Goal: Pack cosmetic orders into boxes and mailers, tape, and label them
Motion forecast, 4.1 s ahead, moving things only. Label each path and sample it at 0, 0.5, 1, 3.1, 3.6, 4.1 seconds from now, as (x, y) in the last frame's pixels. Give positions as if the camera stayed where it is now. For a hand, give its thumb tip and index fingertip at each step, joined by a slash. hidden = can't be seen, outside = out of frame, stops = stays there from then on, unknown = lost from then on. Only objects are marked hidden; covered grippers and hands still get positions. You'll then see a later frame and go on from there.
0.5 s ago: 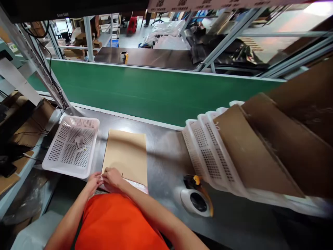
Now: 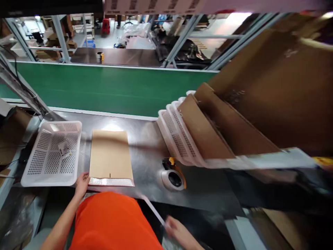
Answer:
white shipping label: (65, 149) (65, 149) (65, 149) (69, 147) (116, 176) (118, 176)
left hand: (91, 175)/(89, 173) (93, 181)/(99, 173) (94, 179)/(100, 177) (68, 152)/(71, 153) (109, 173)/(113, 173) (116, 163)/(113, 164)
right hand: (157, 216)/(159, 221) outside (131, 187)/(124, 176) (131, 170)/(128, 165) (113, 160)/(113, 162) (117, 161)/(115, 165)

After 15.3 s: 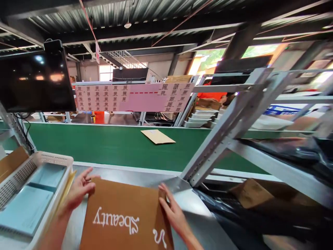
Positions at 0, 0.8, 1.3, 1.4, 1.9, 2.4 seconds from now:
tape roll with orange dispenser: hidden hidden outside outside outside (173, 238)
brown Sbeauty cardboard box: (126, 217) (114, 221) (120, 243) (113, 234) (113, 241) (123, 236)
left hand: (96, 181)/(95, 168) (88, 180)/(99, 180) unknown

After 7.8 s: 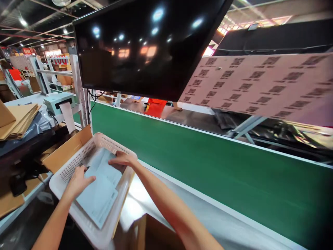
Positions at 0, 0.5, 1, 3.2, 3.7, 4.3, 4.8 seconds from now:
light blue product box: (96, 197) (122, 213) (175, 248) outside stops
light blue product box: (107, 165) outside outside outside stops
clear bubble wrap pouch: hidden (114, 179) (114, 179) hidden outside outside outside
pink bottle with white cap: hidden hidden hidden (115, 224) outside outside outside
right hand: (109, 161)/(115, 160) outside outside (121, 225)/(112, 204) outside outside outside

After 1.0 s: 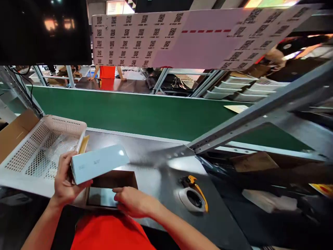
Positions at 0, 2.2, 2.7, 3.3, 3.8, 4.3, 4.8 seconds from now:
light blue product box: (100, 163) (104, 186) stops
clear bubble wrap pouch: (62, 147) hidden (101, 183) (116, 169) (111, 167) (111, 169) (117, 171)
pink bottle with white cap: hidden (61, 172) (138, 191) (128, 185) (123, 188) (134, 212) (132, 213)
right hand: (120, 204)/(118, 204) (65, 169)/(58, 161) (129, 176)/(124, 168) (117, 188)/(119, 180) (114, 191)/(111, 177) (116, 190)/(115, 179) (127, 204)/(115, 185)

